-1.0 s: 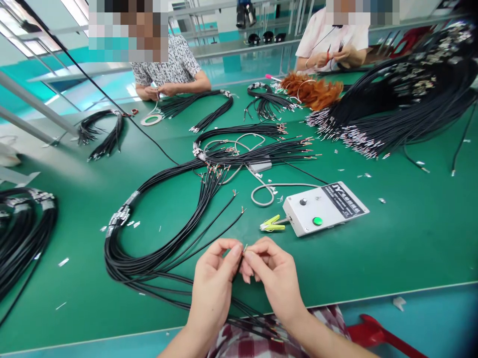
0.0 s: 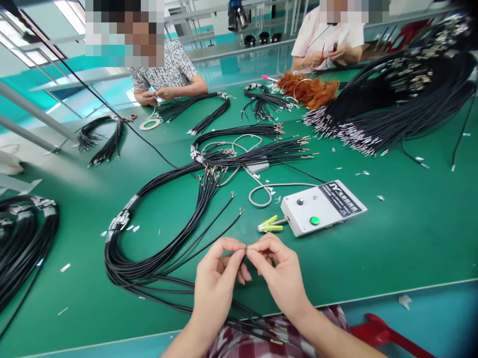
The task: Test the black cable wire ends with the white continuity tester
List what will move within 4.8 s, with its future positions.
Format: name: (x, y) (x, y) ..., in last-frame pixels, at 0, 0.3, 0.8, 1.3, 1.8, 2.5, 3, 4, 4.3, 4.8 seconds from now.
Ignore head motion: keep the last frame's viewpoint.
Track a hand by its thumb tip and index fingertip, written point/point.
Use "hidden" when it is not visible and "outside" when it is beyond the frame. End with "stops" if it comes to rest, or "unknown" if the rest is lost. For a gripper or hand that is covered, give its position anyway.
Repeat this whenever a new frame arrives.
black cable with stripped ends: (239, 259) (239, 253) (243, 257) (241, 238) (241, 233) (244, 230) (244, 229) (189, 180) hidden hidden
black cable with stripped ends: hidden hidden hidden hidden hidden hidden hidden hidden (244, 268) (256, 273)
left hand: (248, 250)/(244, 253) (250, 244)/(244, 252) (255, 249)/(256, 258) (254, 232)/(252, 240) (251, 226)/(250, 233) (254, 224)/(255, 230) (254, 223)/(254, 229) (198, 185)/(194, 176) (251, 260)/(254, 257) (267, 270)/(270, 282)
right hand: (247, 250)/(249, 260) (267, 246)/(264, 247) (263, 248)/(267, 257) (277, 225)/(273, 221) (274, 219)/(274, 223) (277, 219)/(276, 224) (317, 224)/(308, 212) (310, 264)/(303, 250) (310, 264)/(302, 250) (280, 258)/(273, 261)

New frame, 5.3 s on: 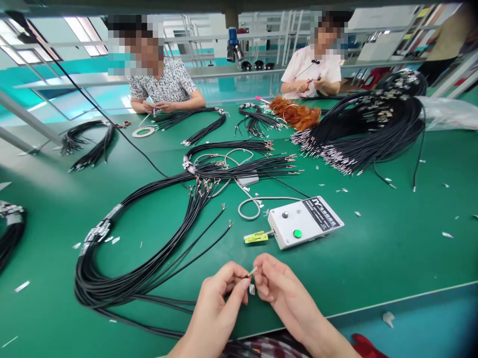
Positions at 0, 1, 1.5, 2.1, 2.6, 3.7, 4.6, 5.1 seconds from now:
black cable with stripped ends: (239, 282) (237, 283) (237, 284) (238, 283) (238, 282) (241, 278) (242, 276) (243, 269)
left hand: (250, 276)/(250, 289) (249, 278)/(249, 291) (250, 279)/(250, 291) (254, 279)/(246, 289) (249, 278)/(249, 291) (247, 264)/(249, 274) (247, 271)/(249, 276) (246, 266)/(245, 276)
right hand: (258, 267)/(256, 272) (259, 280)/(261, 280) (258, 275)/(258, 279) (255, 271)/(254, 275) (256, 268)/(252, 279) (248, 273)/(253, 285) (252, 270)/(255, 281) (254, 269)/(249, 263)

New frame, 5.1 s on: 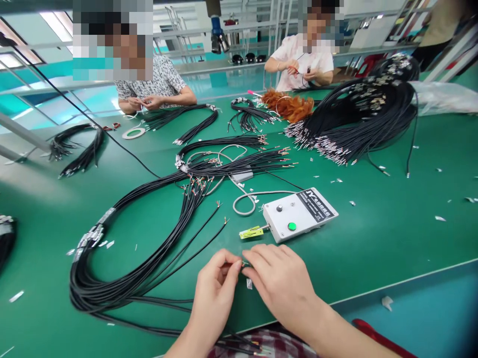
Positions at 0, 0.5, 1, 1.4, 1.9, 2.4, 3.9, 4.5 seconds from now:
black cable with stripped ends: (239, 266) (235, 259) (226, 248) (225, 245) (229, 241) (231, 240) hidden hidden
left hand: (242, 262)/(241, 272) (241, 256)/(241, 267) (236, 241)/(234, 252) (235, 237)/(234, 247) (238, 234)/(239, 241) (239, 234)/(241, 242) (235, 269)/(234, 278) (233, 273)/(235, 280)
right hand: (250, 265)/(245, 259) (250, 255)/(253, 257) (257, 235)/(257, 235) (256, 232)/(258, 235) (257, 232)/(259, 234) (286, 229)/(281, 225) (242, 259)/(246, 270) (244, 258)/(249, 267)

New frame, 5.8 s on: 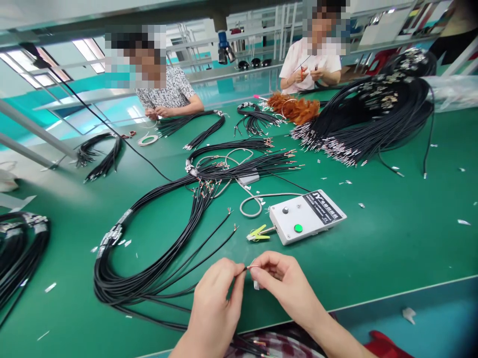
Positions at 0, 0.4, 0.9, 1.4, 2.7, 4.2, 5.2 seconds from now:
black cable with stripped ends: (240, 271) (233, 255) (228, 279) (253, 283) (246, 266) (241, 276) (248, 293)
pair of black cables: (206, 248) (209, 244) (157, 211) hidden hidden hidden hidden
left hand: (242, 273)/(246, 279) (201, 256)/(204, 248) (161, 220)/(160, 223) (254, 283)/(261, 290) (251, 263)/(259, 273) (244, 264)/(241, 271) (254, 284)/(254, 297)
right hand: (249, 270)/(251, 276) (252, 252)/(253, 257) (260, 261)/(261, 263) (280, 262)/(275, 262) (274, 255)/(271, 257) (250, 273)/(257, 284) (257, 294)/(258, 299)

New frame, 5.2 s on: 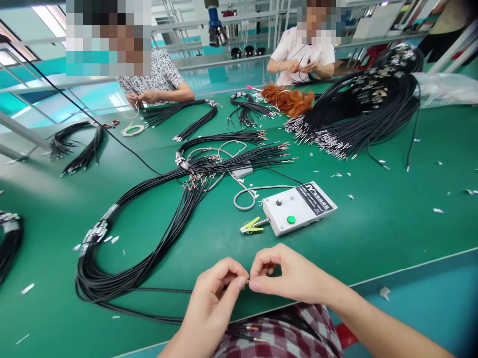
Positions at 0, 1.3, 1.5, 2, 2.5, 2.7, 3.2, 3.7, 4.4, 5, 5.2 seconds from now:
black cable with stripped ends: (242, 283) (230, 269) (228, 269) (232, 266) (237, 265) (240, 265) (239, 264) (233, 252) (229, 242) (230, 235) (231, 235)
left hand: (247, 275)/(248, 287) (235, 257)/(231, 263) (236, 256)/(231, 262) (239, 264)/(229, 255) (251, 262)/(247, 262) (246, 255)/(244, 257) (243, 254)/(240, 259) (244, 245)/(239, 256) (237, 236)/(236, 244) (239, 228)/(238, 235) (240, 228)/(238, 234)
right hand: (250, 284)/(252, 289) (239, 268)/(239, 269) (231, 267)/(233, 265) (234, 259)/(236, 265) (240, 261)/(242, 268) (241, 260)/(246, 268) (240, 257)/(244, 268) (256, 248)/(252, 246) (256, 229)/(252, 223) (257, 224)/(257, 228) (256, 225)/(254, 226)

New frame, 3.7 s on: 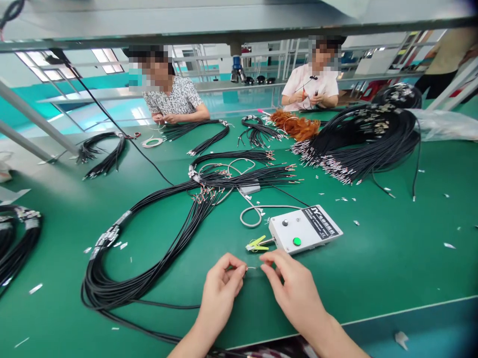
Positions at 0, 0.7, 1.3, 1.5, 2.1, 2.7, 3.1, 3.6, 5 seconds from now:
black cable with stripped ends: (239, 270) (235, 259) (236, 251) (237, 251) (236, 250) (231, 267) (220, 249) (208, 229) (208, 229)
left hand: (250, 262)/(245, 274) (243, 253)/(242, 261) (245, 245)/(244, 251) (246, 245)/(244, 251) (245, 246)/(245, 251) (230, 270)/(232, 260) (182, 203)/(179, 201) unknown
right hand: (262, 267)/(258, 265) (262, 247)/(258, 241) (263, 242)/(262, 246) (262, 243)/(260, 244) (312, 258)/(302, 262) (299, 284)/(287, 283) (291, 282)/(281, 278) (287, 284)/(278, 279) (255, 270)/(253, 272)

